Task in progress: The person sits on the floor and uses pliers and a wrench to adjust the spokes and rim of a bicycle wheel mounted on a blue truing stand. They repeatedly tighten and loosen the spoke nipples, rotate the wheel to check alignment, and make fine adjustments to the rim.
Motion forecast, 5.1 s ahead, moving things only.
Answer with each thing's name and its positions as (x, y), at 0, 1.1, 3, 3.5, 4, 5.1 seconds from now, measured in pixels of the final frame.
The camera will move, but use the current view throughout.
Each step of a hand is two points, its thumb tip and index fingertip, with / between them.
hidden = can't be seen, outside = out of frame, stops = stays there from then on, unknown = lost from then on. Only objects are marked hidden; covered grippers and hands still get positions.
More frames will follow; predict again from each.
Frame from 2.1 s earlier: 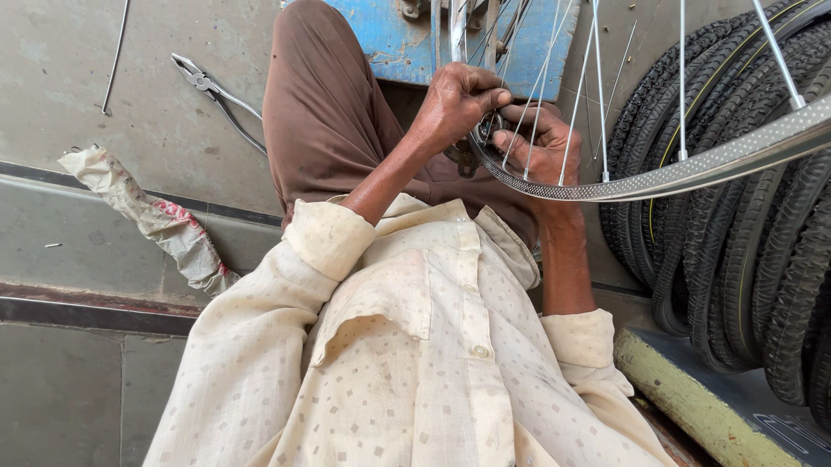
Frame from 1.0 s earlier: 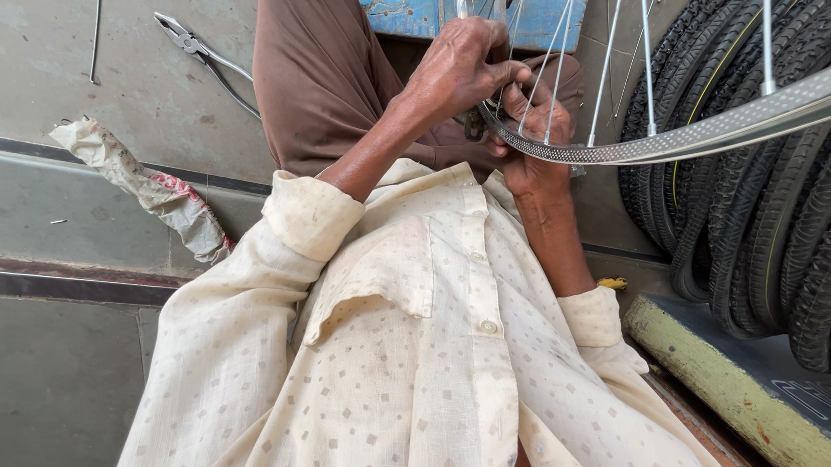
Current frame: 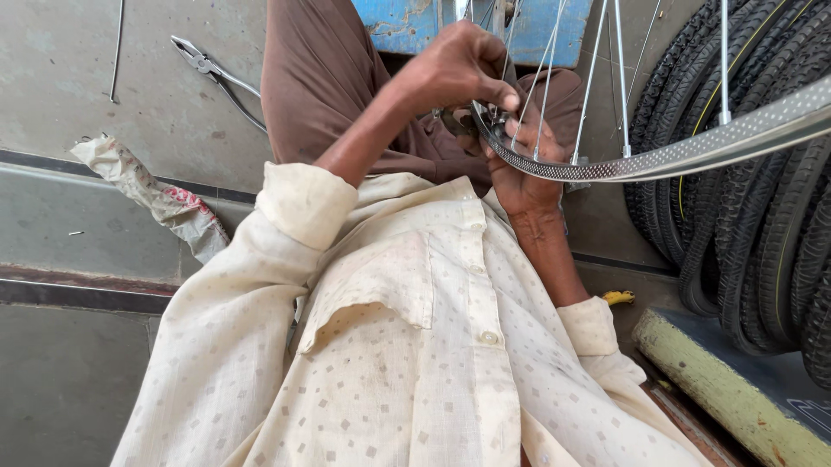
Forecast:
spoked bicycle wheel with chrome rim: (617, 86) (619, 82) (609, 85) (605, 92) (599, 100) (612, 88)
round metal spoke wrench: (499, 121) (492, 113) (493, 83) (541, 52) (550, 95) (495, 107)
left hand: (517, 98)/(503, 88) (514, 89)/(498, 57) (510, 47)/(489, 22) unknown
right hand: (516, 115)/(503, 83) (508, 114)/(495, 91) (495, 84)/(490, 40) (546, 60)/(555, 37) (555, 102)/(569, 80) (503, 99)/(507, 79)

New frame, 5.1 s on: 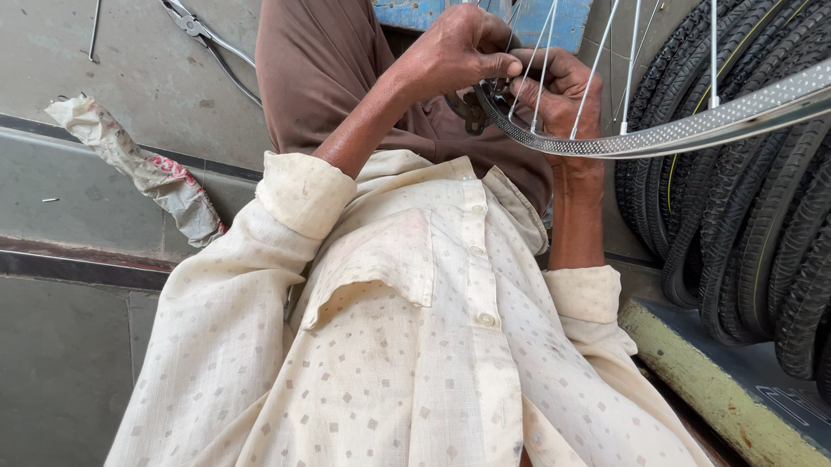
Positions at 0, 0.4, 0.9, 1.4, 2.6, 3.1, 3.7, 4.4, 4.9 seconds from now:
spoked bicycle wheel with chrome rim: (617, 75) (624, 60) (633, 44) (625, 63) (615, 78) (644, 46) (618, 77) (620, 71) (639, 49)
round metal spoke wrench: (500, 88) (500, 94) (500, 98) (504, 102) hidden (509, 106) (525, 89) (499, 99) (506, 106)
left hand: (518, 71)/(512, 53) (525, 63)/(499, 61) (530, 70)/(517, 53) (526, 72)/(500, 61) (506, 63)/(499, 3) (531, 75)/(510, 63) (508, 74)/(477, 46) (514, 72)/(510, 55) (523, 91)/(502, 69)
right hand: (509, 80)/(514, 59) (522, 92)/(509, 73) (526, 93)/(516, 82) (523, 102)/(508, 75) (523, 96)/(522, 72) (526, 87)/(508, 82) (540, 114)/(545, 80) (524, 90)/(511, 78) (529, 108)/(511, 78)

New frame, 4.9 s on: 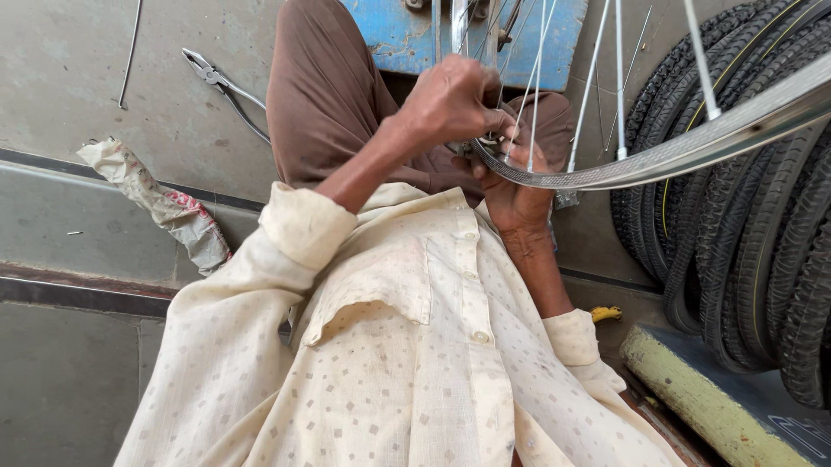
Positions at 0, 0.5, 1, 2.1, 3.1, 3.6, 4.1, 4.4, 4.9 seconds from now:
spoked bicycle wheel with chrome rim: (613, 88) (609, 94) (606, 103) (634, 34) (605, 82) (606, 79) (614, 63) (626, 54) (625, 43)
round metal spoke wrench: (493, 141) (487, 128) (497, 139) (493, 115) (520, 105) (499, 125) (514, 131) (511, 123) (508, 120)
left hand: (509, 128)/(490, 108) (503, 105)/(504, 94) (519, 111)/(499, 100) (516, 58)/(508, 56) (597, 38)/(570, 8) (568, 52)/(539, 17) (555, 35)/(533, 31) (537, 31)/(531, 33) (490, 159)/(499, 89)
right hand: (514, 143)/(497, 116) (513, 116)/(495, 110) (518, 141)/(508, 116) (497, 110)/(503, 86) (531, 99)/(523, 78) (491, 109)/(491, 104) (523, 126)/(500, 107) (502, 128)/(506, 115) (521, 118)/(515, 94)

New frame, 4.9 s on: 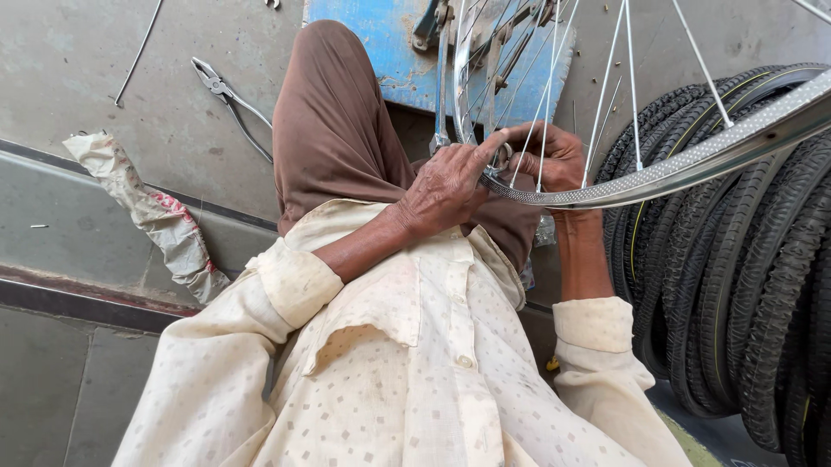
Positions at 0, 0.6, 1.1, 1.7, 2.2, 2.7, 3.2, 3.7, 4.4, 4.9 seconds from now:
spoked bicycle wheel with chrome rim: (610, 99) (600, 105) (595, 127) (597, 124) (595, 112) (610, 106) (610, 111) (589, 105) (564, 95) (548, 126)
round metal spoke wrench: (500, 157) (493, 149) (498, 156) (493, 156) (487, 165) (496, 149) (499, 155) (485, 154) (481, 134) (504, 148)
left hand: (480, 191)/(495, 127) (486, 179)/(483, 110) (490, 187)/(489, 117) (479, 188)/(483, 119) (480, 188)/(485, 120) (484, 185)/(492, 119) (488, 188)/(489, 119) (480, 173)/(482, 106) (483, 154)/(474, 93) (494, 169)/(503, 125)
right hand: (512, 156)/(508, 133) (512, 123)/(496, 127) (509, 150)/(510, 132) (518, 147)/(504, 138) (481, 142)/(491, 112) (499, 145)/(511, 125) (523, 142)/(511, 137) (480, 129)/(487, 104) (491, 103)/(482, 99) (513, 115)/(503, 110)

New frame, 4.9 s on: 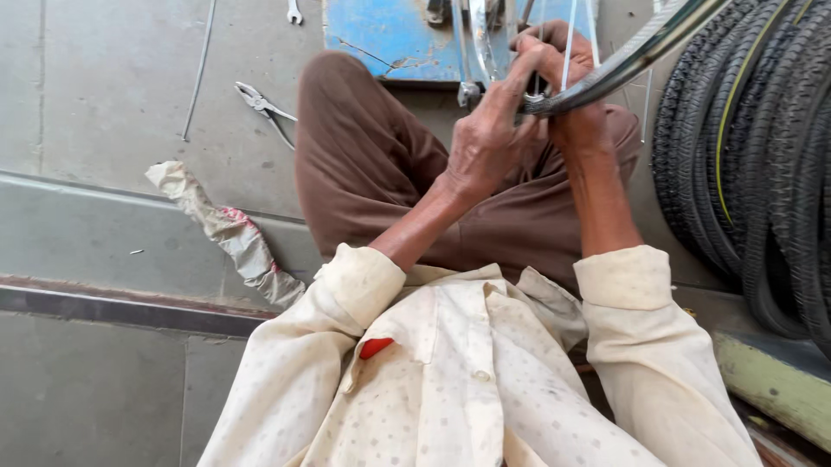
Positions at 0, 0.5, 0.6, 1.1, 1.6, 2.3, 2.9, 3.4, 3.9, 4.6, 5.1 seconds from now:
spoked bicycle wheel with chrome rim: (578, 47) (635, 24) (633, 32) (638, 42) (644, 36) (650, 20) (653, 19) (647, 24) (647, 33) outside outside
round metal spoke wrench: (535, 88) (523, 94) (526, 95) (523, 106) (524, 90) (528, 93) (527, 94) (522, 106) (530, 92) (696, 125) outside
left hand: (529, 116)/(526, 56) (520, 125)/(502, 66) (520, 128)/(506, 68) (519, 132)/(495, 67) (521, 131)/(498, 65) (523, 131)/(503, 66) (525, 128)/(500, 62) (523, 127)/(499, 63) (523, 130)/(498, 63) (603, 71)/(661, 25) outside
right hand: (537, 47)/(526, 48) (535, 78)/(533, 72) (542, 83)/(538, 74) (515, 79)/(516, 58) (526, 88)/(530, 65) (553, 84)/(546, 80) (544, 68)/(530, 66) (510, 81)/(512, 54) (545, 90)/(543, 73) (720, 70)/(724, 63) outside

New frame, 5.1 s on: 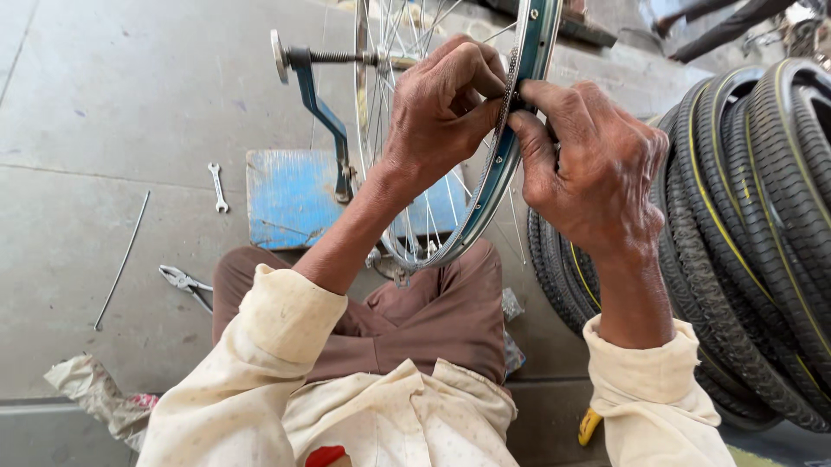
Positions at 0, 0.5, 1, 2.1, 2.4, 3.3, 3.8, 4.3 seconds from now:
spoked bicycle wheel with chrome rim: (448, 97) (446, 74) (446, 76) (444, 73) (443, 69) (442, 80) (440, 86) (445, 91)
round metal spoke wrench: (537, 201) (571, 88) hidden (589, 67) (597, 68) hidden hidden (581, 96)
left hand: (509, 98)/(497, 84) (510, 48)/(510, 21) (504, 41)/(515, 18) (505, 52)/(513, 25) (505, 49)/outside (496, 38)/(512, 22) (494, 55)/(506, 33) (488, 61)/(495, 37)
right hand: (517, 117)/(532, 95) (530, 50)/(540, 11) (527, 41)/(538, 26) (529, 50)/(543, 31) (529, 48)/(547, 27) (533, 55)/(546, 42) (528, 65)/(539, 49) (522, 70)/(533, 57)

